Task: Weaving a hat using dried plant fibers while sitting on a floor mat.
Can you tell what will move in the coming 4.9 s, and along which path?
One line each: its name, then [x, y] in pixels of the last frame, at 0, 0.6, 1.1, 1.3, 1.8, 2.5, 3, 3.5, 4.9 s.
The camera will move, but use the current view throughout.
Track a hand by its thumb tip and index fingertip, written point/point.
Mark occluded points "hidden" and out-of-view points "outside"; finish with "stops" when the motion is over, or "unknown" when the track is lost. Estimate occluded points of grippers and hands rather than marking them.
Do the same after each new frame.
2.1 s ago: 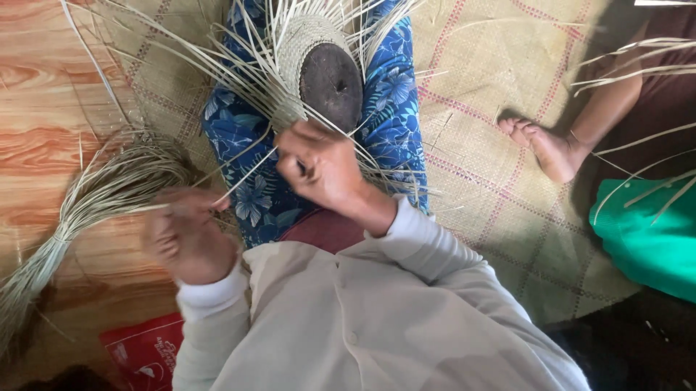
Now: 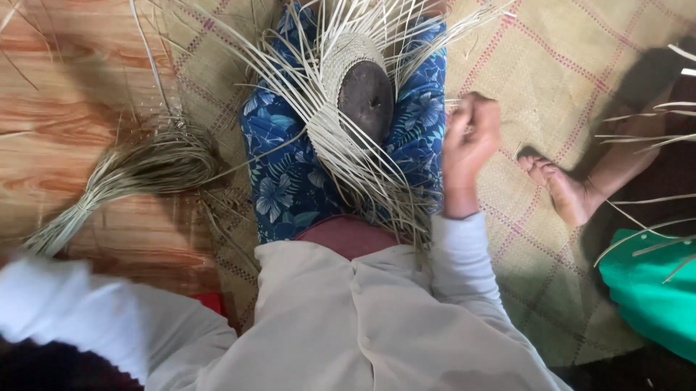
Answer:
long dried fiber strand: hidden [299, 164] [252, 151] [273, 116] [288, 156] [291, 172] [303, 184] [292, 153] [314, 150]
right hand: [463, 113]/[455, 110] [316, 176]/[317, 179] [409, 162]/[404, 176] [395, 138]/[391, 114] [323, 149]/[314, 150] [321, 169]/[324, 178] [306, 184]/[313, 187] [383, 115]/[380, 122] [324, 147]/[315, 141]

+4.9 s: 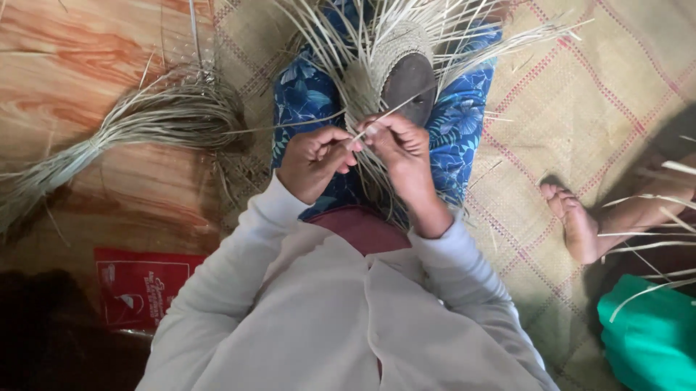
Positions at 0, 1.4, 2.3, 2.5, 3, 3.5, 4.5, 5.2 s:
partly woven straw hat on a round wooden mold: [399, 76] [398, 73] [385, 67] [384, 65] [389, 68] [396, 72] [397, 79] [391, 80]
long dried fiber strand: [364, 131] [359, 109] [314, 115] [310, 114] [307, 119] [356, 97] [359, 92] [361, 90]
left hand: [347, 148]/[355, 149] [333, 116]/[335, 107] [255, 151]/[260, 146] [244, 148]/[250, 148] [239, 148]/[245, 145] [340, 111]/[345, 105] [342, 105]/[341, 103] [344, 104]/[344, 102]
right hand: [375, 130]/[369, 122] [385, 91]/[394, 96] [370, 88]/[369, 90] [370, 87]/[371, 89] [374, 89]/[371, 94] [375, 90]/[373, 94] [408, 89]/[400, 88] [382, 80]/[400, 84]

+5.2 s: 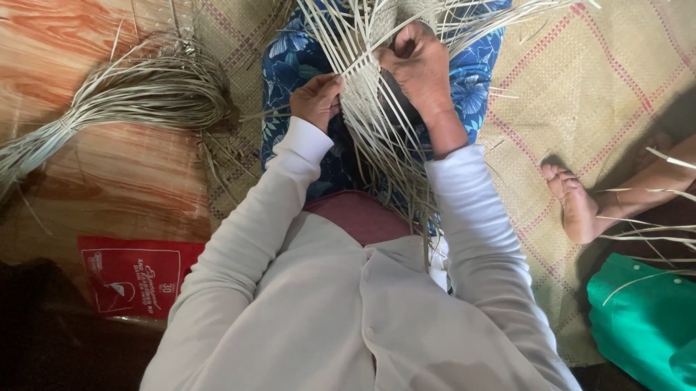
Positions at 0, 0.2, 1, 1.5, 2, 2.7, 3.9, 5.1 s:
partly woven straw hat on a round wooden mold: [389, 52] [390, 53] [392, 52] [394, 52] [396, 52] [395, 52] [396, 53] [404, 46]
right hand: [381, 53]/[401, 58] [379, 53]/[402, 59] [373, 75]/[396, 60] [376, 77]/[398, 66] [377, 76]/[400, 68] [378, 93]/[400, 64] [373, 100]/[377, 50] [354, 86]/[344, 82]

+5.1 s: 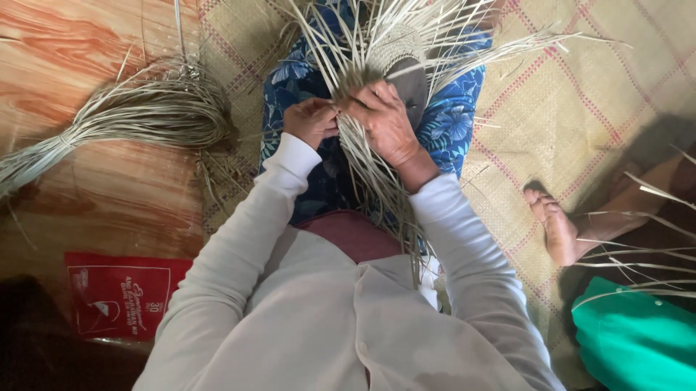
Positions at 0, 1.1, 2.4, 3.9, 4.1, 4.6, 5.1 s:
left hand: [336, 109]/[332, 104] [335, 108]/[330, 104] [338, 102]/[336, 109] [343, 100]/[342, 98] [339, 92]/[339, 94] [346, 99]/[346, 97] [341, 94]/[341, 98]
right hand: [347, 110]/[338, 107] [332, 95]/[334, 90] [348, 110]/[345, 112] [366, 92]/[368, 94] [361, 120]/[364, 116] [369, 131]/[369, 119] [493, 259]/[485, 245]

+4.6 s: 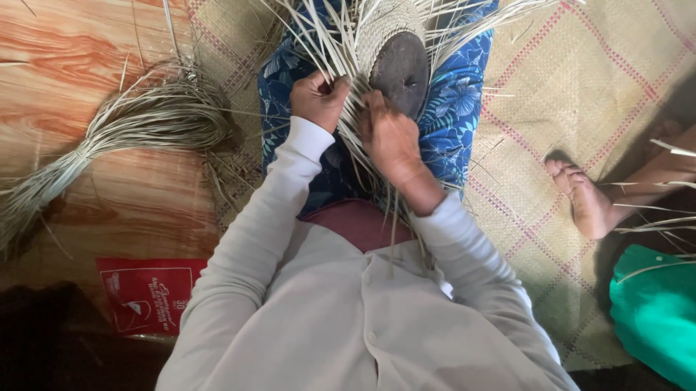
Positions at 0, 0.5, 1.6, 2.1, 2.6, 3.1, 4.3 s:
partly woven straw hat on a round wooden mold: [389, 64] [386, 64] [391, 71] [391, 71] [386, 68] [405, 65] [392, 73]
thin dried fiber strand: hidden [461, 194] [452, 195] hidden hidden hidden [522, 85]
left hand: [343, 82]/[344, 80] [340, 77]/[341, 82] [450, 203]/[467, 202] [375, 154]/[378, 140] [344, 85]/[346, 87] [360, 68]/[359, 63] [329, 80]/[319, 70]
right hand: [370, 115]/[369, 102] [508, 245]/[499, 231] [465, 203]/[452, 212] [512, 264]/[516, 246] outside [506, 214]/[503, 198] [390, 155]/[384, 140]

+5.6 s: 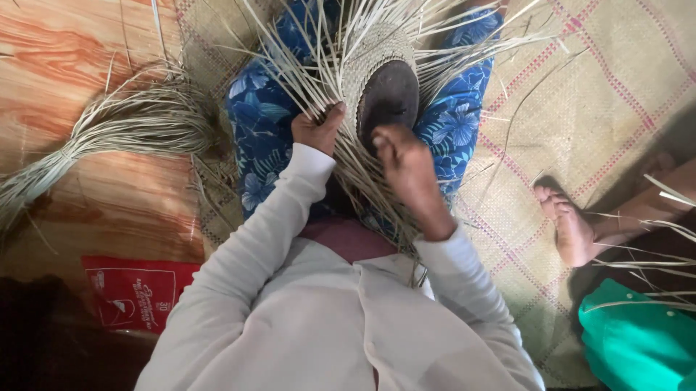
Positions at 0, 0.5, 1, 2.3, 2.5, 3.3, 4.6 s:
partly woven straw hat on a round wooden mold: [380, 87] [393, 74] [400, 82] [386, 77] [384, 74] [386, 73] [392, 74]
left hand: [343, 105]/[337, 112] [344, 103]/[350, 97] [341, 125]/[337, 122] [330, 95]/[321, 112] [330, 98]/[326, 106] [335, 102]/[336, 103] [332, 102]/[333, 103]
right hand: [376, 141]/[369, 140] [360, 100]/[359, 103] [278, 177]/[283, 177] [381, 136]/[379, 80] [368, 135]/[385, 66] [391, 94]/[377, 72] [333, 96]/[344, 90]

